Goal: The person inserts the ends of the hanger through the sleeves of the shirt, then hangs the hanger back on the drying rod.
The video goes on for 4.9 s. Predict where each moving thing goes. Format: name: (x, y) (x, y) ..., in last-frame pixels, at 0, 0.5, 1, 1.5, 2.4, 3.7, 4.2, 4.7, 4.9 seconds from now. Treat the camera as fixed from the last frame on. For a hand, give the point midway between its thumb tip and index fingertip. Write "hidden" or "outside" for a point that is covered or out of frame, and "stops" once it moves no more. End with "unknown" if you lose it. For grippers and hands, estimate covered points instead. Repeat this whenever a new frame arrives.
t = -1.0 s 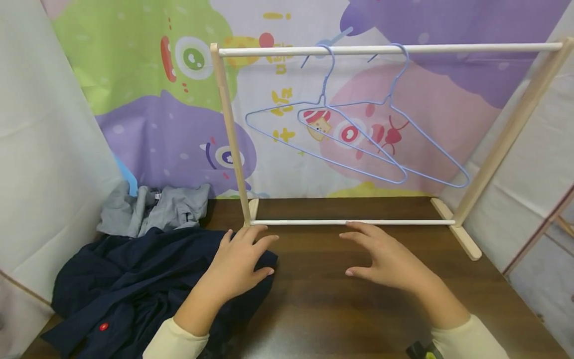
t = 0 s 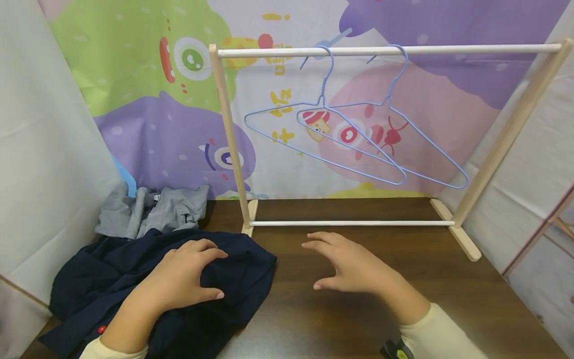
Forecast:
navy blue shirt: (157, 291) (157, 291) (157, 291) (157, 291) (157, 291) (172, 290) (176, 290) (195, 288) (202, 287)
left hand: (227, 271) (202, 274) (179, 277) (152, 278) (105, 284) (134, 305) (138, 306) (153, 302) (158, 300)
right hand: (305, 261) (292, 264) (273, 265) (254, 259) (233, 255) (229, 269) (235, 266) (248, 262) (253, 261)

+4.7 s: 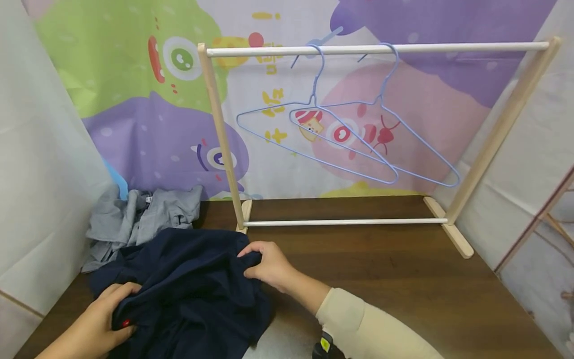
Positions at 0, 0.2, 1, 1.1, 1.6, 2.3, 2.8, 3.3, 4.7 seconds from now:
navy blue shirt: (184, 292) (190, 292) (221, 283) (226, 282) (246, 280) (279, 276) (298, 273) (307, 266) (304, 268)
left hand: (145, 305) (151, 304) (184, 287) (189, 285) (213, 276) (253, 260) (278, 243) (292, 224) (278, 230)
right hand: (241, 264) (246, 262) (272, 246) (276, 245) (297, 242) (329, 234) (353, 224) (368, 212) (350, 230)

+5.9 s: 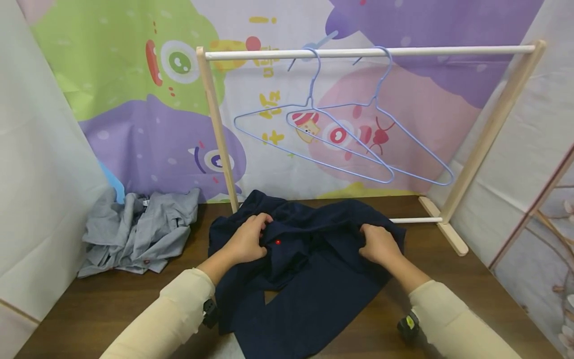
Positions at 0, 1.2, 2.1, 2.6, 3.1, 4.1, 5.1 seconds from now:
light blue wire hanger: (371, 137) (371, 137) (371, 137) (371, 137) (371, 137) (371, 137) (391, 126)
left hand: (267, 231) (263, 212) (262, 205) (267, 187) (271, 178) (272, 181) (274, 182)
right hand: (355, 238) (381, 205) (373, 209) (368, 223) (378, 218) (403, 137) (425, 137)

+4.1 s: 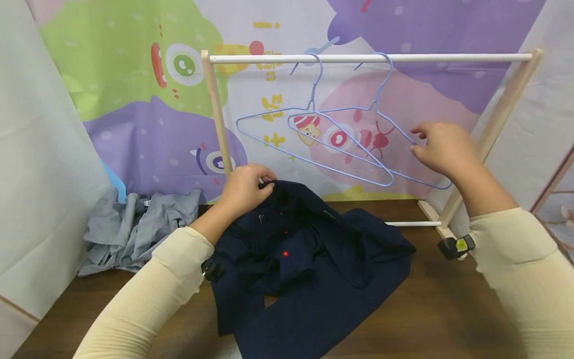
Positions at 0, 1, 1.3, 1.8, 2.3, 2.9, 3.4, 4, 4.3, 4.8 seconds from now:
light blue wire hanger: (371, 141) (391, 130) (406, 142) (426, 181) (438, 222) (394, 232) (349, 226) (323, 222) (319, 219) (316, 218)
left hand: (273, 182) (275, 184) (275, 185) (275, 185) (275, 186) (280, 187) (291, 191) (301, 216) (298, 219) (303, 197)
right hand: (403, 141) (424, 141) (442, 155) (465, 192) (490, 229) (442, 243) (389, 241) (362, 231) (359, 228) (357, 228)

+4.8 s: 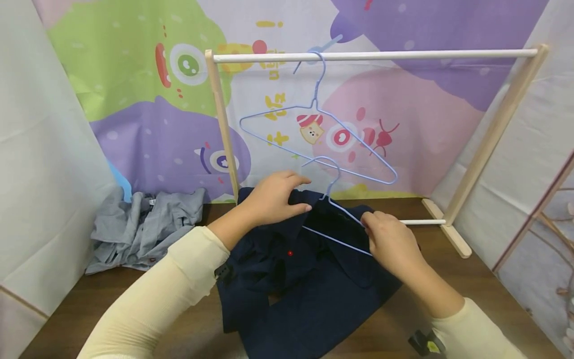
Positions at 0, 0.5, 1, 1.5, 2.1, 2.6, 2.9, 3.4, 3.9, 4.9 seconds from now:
light blue wire hanger: (319, 216) (313, 218) (308, 210) (308, 202) (306, 193) (302, 193) (302, 191) (309, 202) (316, 210) (312, 212)
left hand: (307, 195) (300, 199) (295, 192) (295, 186) (292, 175) (286, 174) (287, 175) (287, 182) (297, 189) (296, 194)
right hand: (361, 225) (355, 226) (375, 220) (377, 247) (367, 246) (401, 218) (419, 207) (419, 212) (369, 224) (326, 243)

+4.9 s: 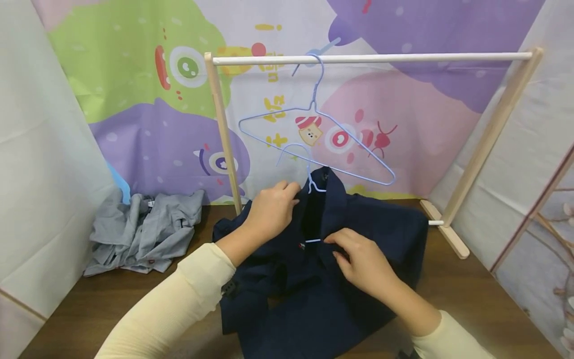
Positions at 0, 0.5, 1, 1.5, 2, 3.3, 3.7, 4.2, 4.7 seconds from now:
navy blue shirt: (316, 262) (316, 263) (316, 266) (317, 266) (317, 269) (322, 270) (327, 271) (338, 272) (349, 275)
light blue wire hanger: (311, 213) (306, 210) (309, 216) (317, 211) (315, 212) (337, 215) (349, 216) (370, 218) (389, 222)
left hand: (295, 195) (287, 193) (291, 199) (281, 199) (273, 202) (276, 201) (270, 195) (250, 178) (237, 172)
right hand: (325, 244) (350, 225) (364, 212) (370, 205) (368, 208) (395, 215) (409, 217) (428, 223) (450, 231)

